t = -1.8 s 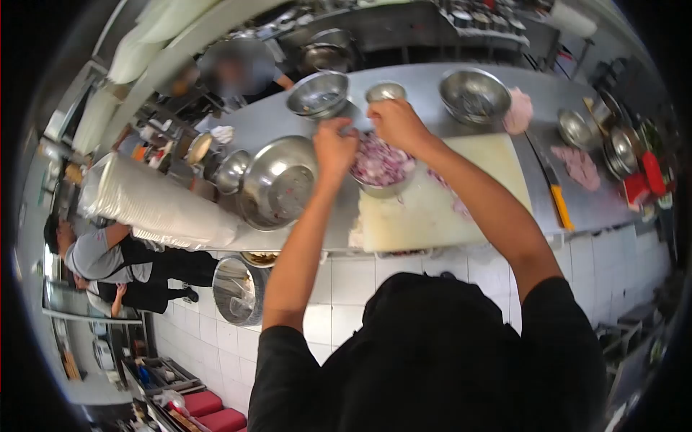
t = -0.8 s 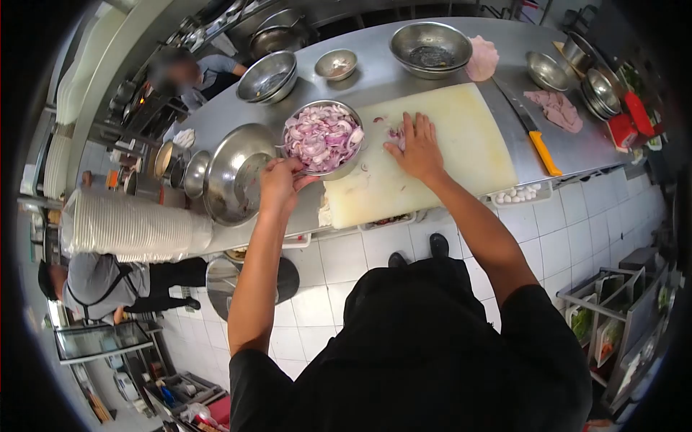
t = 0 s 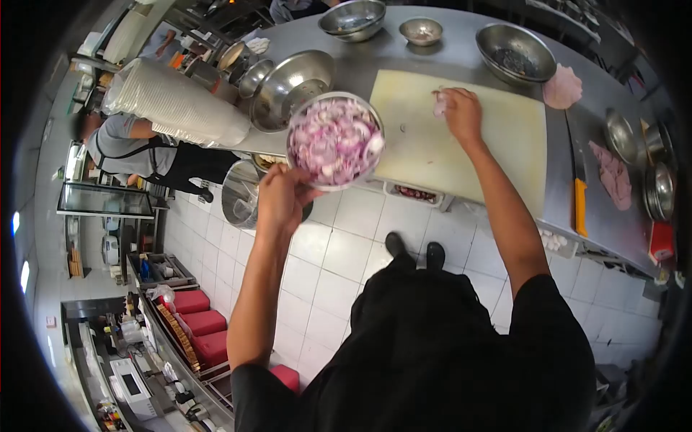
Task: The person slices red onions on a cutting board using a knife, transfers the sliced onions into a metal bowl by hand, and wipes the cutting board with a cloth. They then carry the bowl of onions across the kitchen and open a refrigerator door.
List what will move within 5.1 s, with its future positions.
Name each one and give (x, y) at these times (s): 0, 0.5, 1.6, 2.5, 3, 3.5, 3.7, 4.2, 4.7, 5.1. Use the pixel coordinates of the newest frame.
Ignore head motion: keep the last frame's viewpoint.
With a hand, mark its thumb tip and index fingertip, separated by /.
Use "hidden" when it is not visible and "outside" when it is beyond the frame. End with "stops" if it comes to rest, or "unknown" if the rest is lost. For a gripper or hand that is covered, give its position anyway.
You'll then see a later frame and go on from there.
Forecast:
metal bowl of sliced red onions: (335, 141) (388, 228) (440, 221) (415, 215) (415, 218) (408, 220) (402, 221) (375, 238) (401, 182) (469, 131)
left hand: (302, 172)/(301, 170) (364, 253)/(355, 251) (422, 236)/(417, 236) (400, 230)/(396, 232) (399, 232)/(395, 234) (392, 236)/(385, 238) (386, 237)/(380, 239) (354, 256)/(346, 255) (354, 207)/(346, 200) (425, 149)/(421, 144)
right hand: (446, 101)/(444, 93) (431, 100)/(432, 95) (445, 180)/(447, 179) (408, 165)/(411, 166) (413, 133)/(415, 133) (383, 168)/(387, 165) (362, 104)/(368, 104) (400, 207)/(395, 202) (593, 206)/(592, 198) (600, 211)/(601, 208)

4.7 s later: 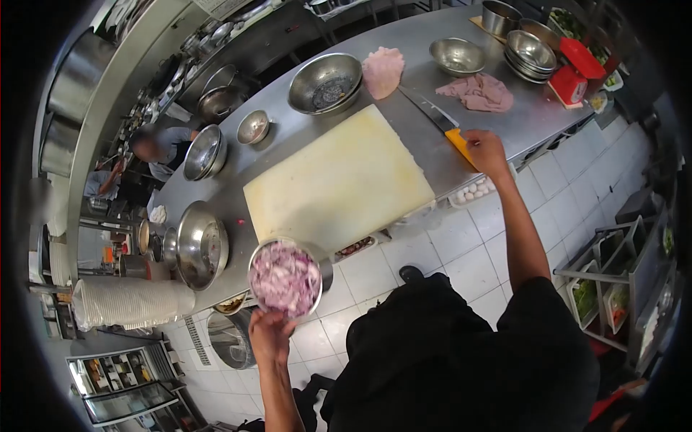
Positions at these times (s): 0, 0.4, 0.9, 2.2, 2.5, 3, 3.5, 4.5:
metal bowl of sliced red onions: (288, 279) (306, 203) (396, 140) (445, 127) stops
large knife with orange handle: (444, 124) (444, 124) (476, 131) (569, 239) (602, 239) (412, 171) (381, 259) (351, 236)
crumpled pink cloth: (478, 93) (478, 93) (478, 93) (477, 91) (563, 127) (417, 236) (235, 186) (277, 283)
left hand: (277, 314)/(268, 313) (293, 238)/(287, 237) (373, 166)/(369, 165) (502, 102)/(488, 87) (568, 113)/(560, 110) (436, 251)/(411, 229) (233, 180)/(223, 174) (274, 290)/(283, 284)
right hand: (471, 141)/(466, 135) (484, 135)/(484, 132) (492, 163)/(495, 156) (535, 287)/(545, 282) (576, 270)/(576, 269) (421, 297)/(431, 279) (385, 327)/(403, 311) (367, 296)/(373, 288)

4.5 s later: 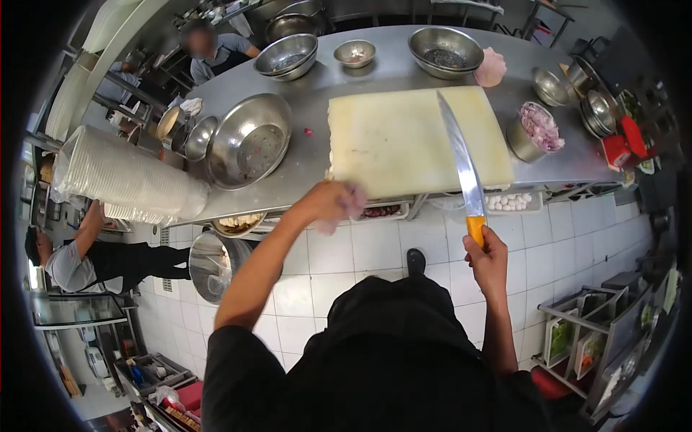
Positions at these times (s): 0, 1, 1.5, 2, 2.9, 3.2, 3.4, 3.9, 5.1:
large knife with orange handle: (466, 176) (482, 180) (472, 193) (494, 184) (511, 208) (549, 189) (564, 199) (545, 197) (444, 127)
crumpled pink cloth: (344, 204) (313, 163) (299, 200) (380, 117) (408, 95) (503, 231) (490, 170) (496, 225) (335, 109)
left hand: (341, 211)/(352, 207) (315, 177)/(313, 163) (290, 193)/(288, 177) (380, 117)/(378, 101) (417, 98)/(419, 89) (510, 225)/(515, 218) (500, 159)/(504, 148) (501, 213)/(508, 202) (338, 86)/(316, 76)
right hand: (467, 237)/(469, 232) (478, 241)/(479, 238) (464, 252)/(466, 244) (500, 239)/(503, 230) (492, 257)/(501, 252) (520, 242)/(531, 236) (530, 249)/(540, 244) (516, 249)/(528, 247) (463, 160)/(470, 155)

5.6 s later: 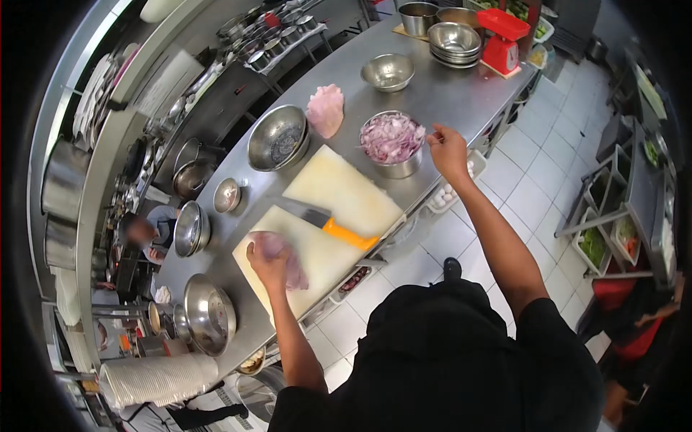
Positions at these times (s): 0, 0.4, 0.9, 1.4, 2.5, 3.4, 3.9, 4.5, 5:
metal bowl of sliced red onions: (393, 144) (392, 142) (391, 141) (390, 144) (589, 111) (619, 83) (616, 58) (606, 44) (591, 20)
left hand: (280, 249)/(259, 235) (379, 132)/(351, 126) (377, 123)/(361, 121) (340, 117)/(354, 122) (575, 60)/(571, 70) (587, 46)/(584, 49) (561, 44)/(561, 46) outside unknown
right hand: (431, 136)/(432, 128) (416, 122)/(412, 117) (419, 135)/(420, 131) (424, 135)/(427, 131) (612, 118)/(614, 118) (632, 88)/(633, 88) (626, 60)/(628, 61) (613, 44)/(615, 46) (598, 20)/(599, 21)

